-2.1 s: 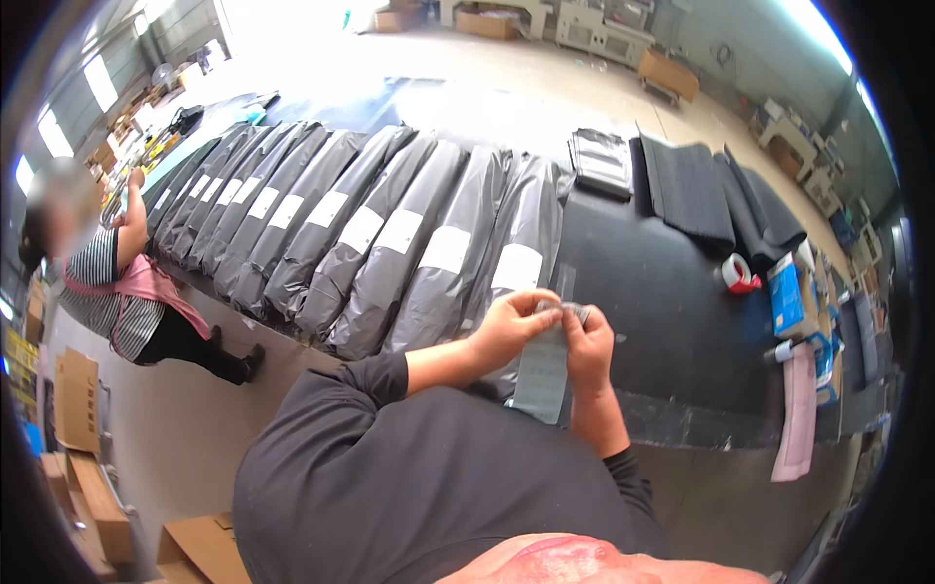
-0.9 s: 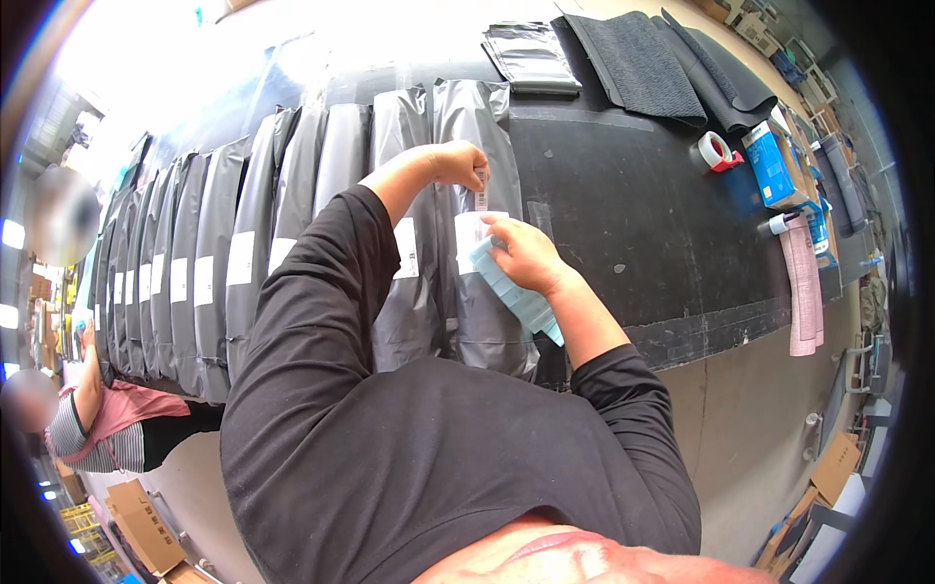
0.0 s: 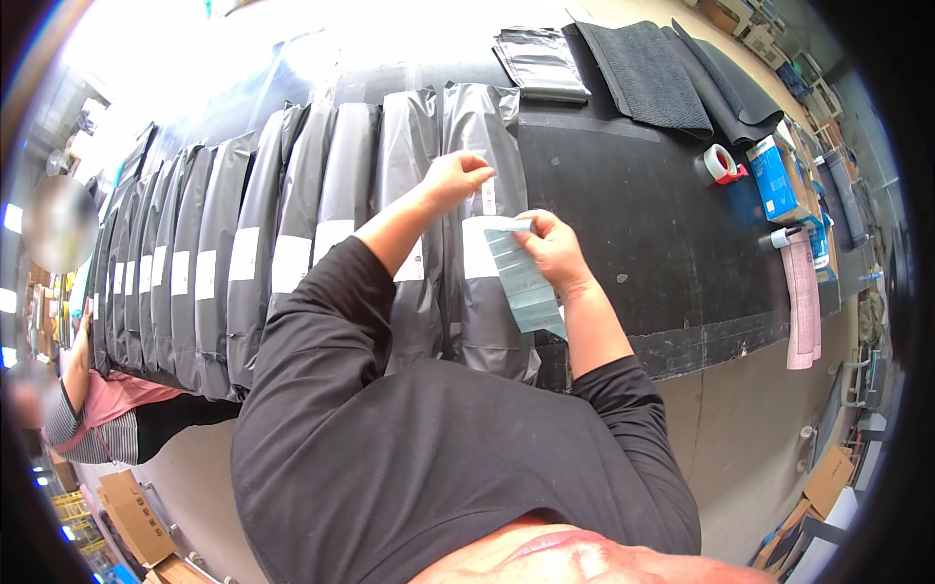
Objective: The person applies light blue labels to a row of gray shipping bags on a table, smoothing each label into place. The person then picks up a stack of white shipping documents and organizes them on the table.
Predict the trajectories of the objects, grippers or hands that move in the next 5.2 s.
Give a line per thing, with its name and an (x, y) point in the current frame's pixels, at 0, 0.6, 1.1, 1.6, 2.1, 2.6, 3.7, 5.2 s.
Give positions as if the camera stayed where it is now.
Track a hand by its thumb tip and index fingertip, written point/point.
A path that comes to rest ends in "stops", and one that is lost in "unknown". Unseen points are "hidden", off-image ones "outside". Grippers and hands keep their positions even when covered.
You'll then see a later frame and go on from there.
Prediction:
light blue label backing strip: (524, 277) (523, 278) (482, 285) (469, 313) (459, 296) (451, 290) (428, 312) (351, 334)
small white barcode label: hidden (510, 226) (462, 237) (404, 230) (389, 205) (393, 208) hidden (393, 202)
left hand: (493, 176)/(488, 174) (495, 232)/(494, 204) (450, 246)/(455, 234) (390, 234)/(391, 225) (384, 202)/(390, 195) (394, 204)/(402, 197) (409, 245)/(423, 226) (336, 217)/(340, 218)
right hand: (515, 230)/(511, 222) (530, 238)/(511, 208) (468, 241)/(467, 242) (440, 284)/(447, 286) (407, 265)/(399, 242) (405, 255)/(404, 238) (473, 217)/(446, 223) (327, 289)/(333, 284)

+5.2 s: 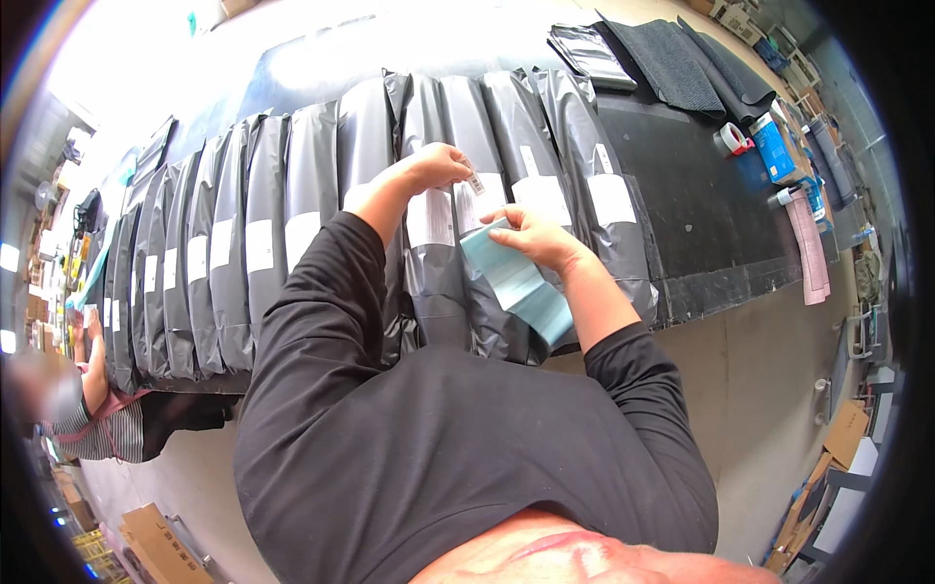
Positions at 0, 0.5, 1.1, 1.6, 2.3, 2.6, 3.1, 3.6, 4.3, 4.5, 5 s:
light blue label backing strip: (514, 280) (512, 274) (507, 267) (504, 248) (471, 259) (475, 278) (461, 298) (459, 287) (447, 260) (432, 266) (393, 287)
small white barcode label: (475, 181) (472, 164) (472, 169) (469, 159) stops
small white barcode label: hidden hidden hidden hidden (455, 192) (421, 171) (430, 178) (429, 180) (424, 171) stops
left hand: (468, 175)/(466, 178) (467, 159)/(466, 162) (469, 153)/(460, 144) (492, 185)/(500, 174) (448, 195)/(451, 192) (413, 160)/(415, 164) (434, 170)/(429, 172) (433, 172)/(428, 169) (446, 196)/(455, 186) (426, 201)/(439, 191) (380, 223)/(387, 215)
right hand: (489, 236)/(487, 233) (478, 219)/(479, 204) (472, 207)/(480, 197) (536, 170)/(514, 173) (462, 195)/(456, 198) (434, 229)/(438, 229) (423, 249)/(428, 238) (426, 221)/(438, 215) (490, 183)/(471, 185) (466, 193)/(454, 194) (393, 215)/(387, 216)

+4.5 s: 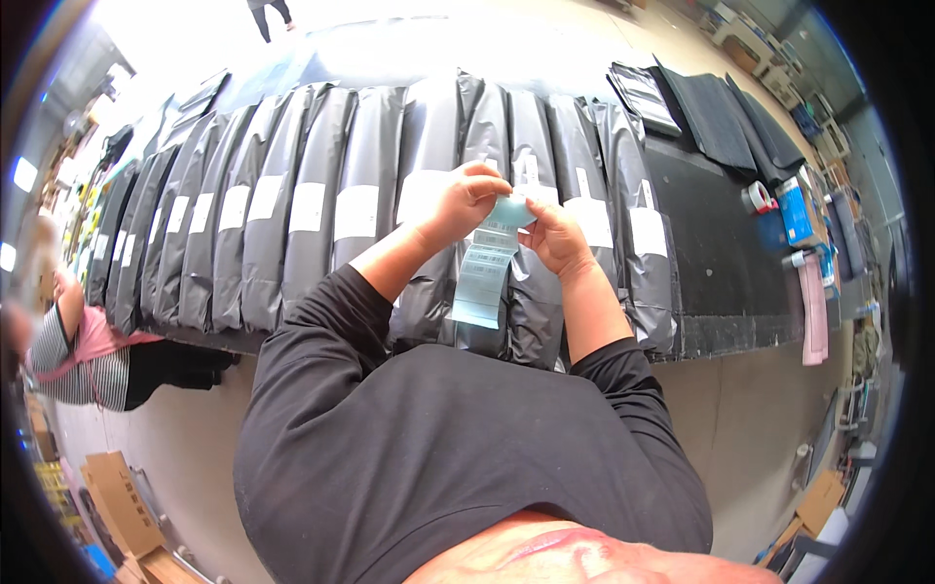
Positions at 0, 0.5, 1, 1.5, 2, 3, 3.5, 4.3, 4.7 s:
light blue label backing strip: (486, 260) (446, 273) (444, 271) (442, 267) (438, 255) (427, 234) (392, 255) (370, 263) (369, 262)
small white barcode label: hidden (451, 201) (422, 165) (437, 162) (435, 157) stops
small white barcode label: hidden hidden hidden hidden hidden hidden (385, 209) (365, 173) (371, 175)
left hand: (495, 197)/(509, 191) (450, 207)/(456, 202) (419, 162)/(420, 162) (429, 162)/(434, 157) (434, 164)/(436, 158) (421, 190)/(431, 179) (387, 214)/(392, 204) (367, 172)/(373, 169) (373, 176)/(381, 172)
right hand: (531, 199)/(518, 198) (460, 204)/(453, 204) (433, 224)/(434, 220) (427, 213)/(435, 201) (427, 201)/(435, 192) (462, 177)/(448, 178) (403, 204)/(398, 211) (356, 229)/(365, 214) (356, 228)/(366, 216)

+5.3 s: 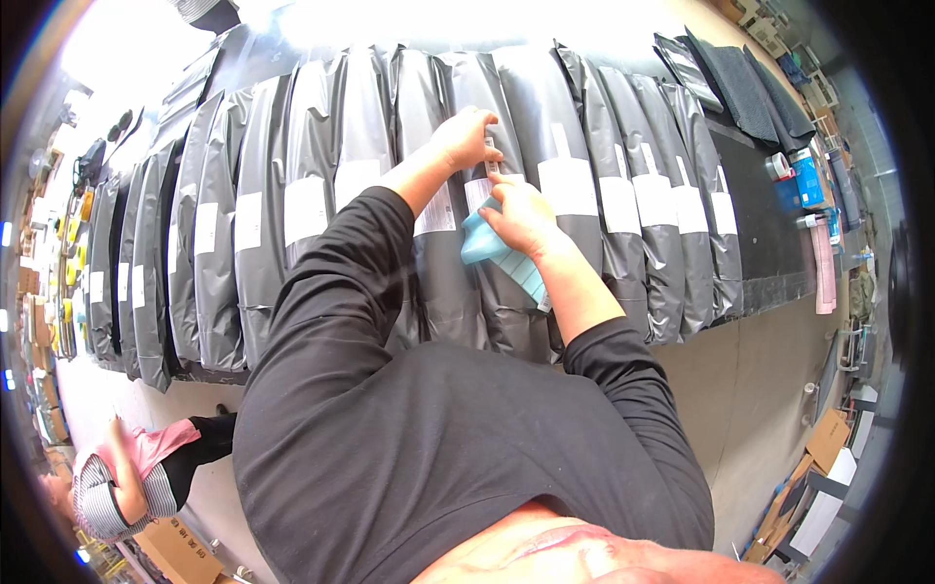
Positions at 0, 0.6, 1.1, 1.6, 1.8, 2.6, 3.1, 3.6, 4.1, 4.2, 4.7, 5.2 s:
light blue label backing strip: (503, 255) (523, 241) (503, 268) (470, 268) (436, 260) (429, 236) (435, 227) (415, 219) (384, 239) (382, 240) (393, 244) (372, 249)
small white barcode label: hidden hidden (500, 214) (437, 166) (415, 154) stops
small white barcode label: hidden hidden hidden hidden hidden hidden hidden hidden (386, 189) (381, 187) (372, 184) (354, 143)
left hand: (496, 153)/(492, 122) (524, 198)/(535, 186) (494, 221)/(492, 208) (422, 157)/(426, 158) (416, 144)/(414, 147) (424, 148)/(420, 150) (420, 122)/(413, 116) (407, 176)/(416, 167) (380, 192)/(385, 184) (374, 193)/(381, 185) (366, 191)/(373, 187) (353, 144)/(353, 141)
right hand: (485, 212)/(495, 196) (565, 183)/(545, 182) (507, 212)/(497, 205) (457, 220)/(458, 224) (420, 227)/(421, 206) (417, 200)/(422, 184) (427, 188)/(430, 179) (464, 171)/(443, 172) (399, 197)/(395, 192) (394, 197)/(391, 195) (391, 195)/(390, 194) (355, 218)/(358, 201)

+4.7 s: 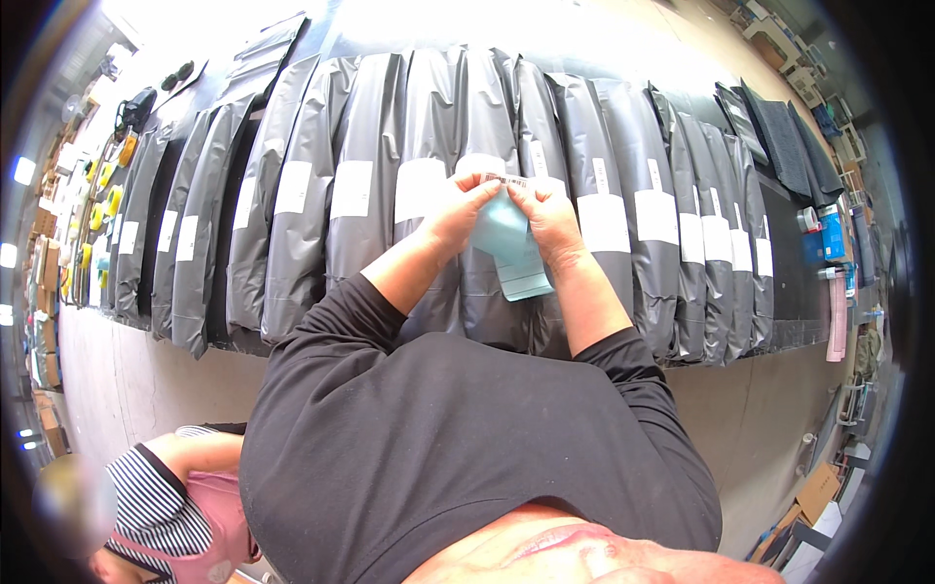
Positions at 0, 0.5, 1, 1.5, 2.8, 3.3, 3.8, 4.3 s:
light blue label backing strip: (508, 241) (484, 242) (481, 233) (477, 229) (426, 251) (406, 236) (416, 239) (417, 232)
small white barcode label: (503, 180) (472, 137) stops
small white barcode label: hidden hidden hidden hidden (441, 206) (409, 180) (435, 147) (433, 148)
left hand: (497, 184)/(501, 182) (470, 137)/(469, 135) (475, 142)/(475, 138) (482, 145)/(477, 124) (412, 208)/(414, 197) (397, 180)/(405, 182) (427, 141)/(426, 141) (430, 146)/(426, 140)
right hand: (511, 193)/(507, 193) (471, 209)/(475, 193) (474, 196)/(482, 178) (470, 191)/(479, 173) (449, 212)/(437, 203) (415, 191)/(417, 200) (408, 201)/(423, 189) (411, 191)/(429, 184)

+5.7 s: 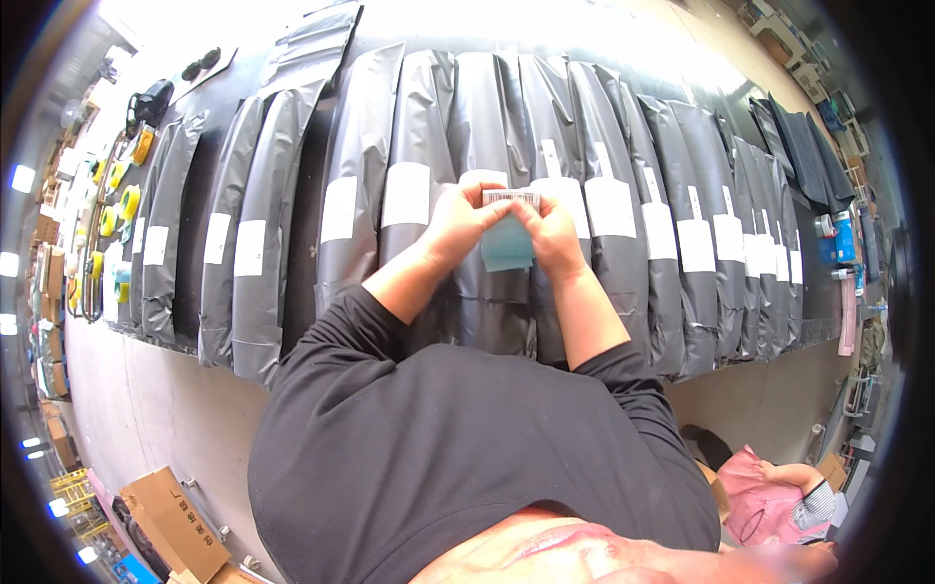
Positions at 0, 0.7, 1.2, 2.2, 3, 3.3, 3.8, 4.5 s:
light blue label backing strip: (507, 238) (473, 248) (474, 246) (515, 235) (448, 267) (414, 263) (412, 261) (406, 239)
small white barcode label: (510, 197) (467, 150) (480, 156) stops
small white barcode label: hidden hidden hidden hidden (445, 228) (404, 199) (414, 144) (412, 150)
left hand: (508, 203)/(506, 188) (465, 141)/(463, 144) (481, 150)/(472, 149) (503, 193)/(516, 188) (438, 241)/(444, 231) (393, 193)/(399, 192) (415, 141)/(416, 141) (418, 146)/(416, 144)
right hand: (516, 199)/(508, 200) (471, 225)/(474, 208) (479, 221)/(487, 206) (554, 204)/(533, 201) (459, 225)/(457, 229) (419, 224)/(428, 240) (401, 217)/(410, 200) (398, 191)/(409, 180)

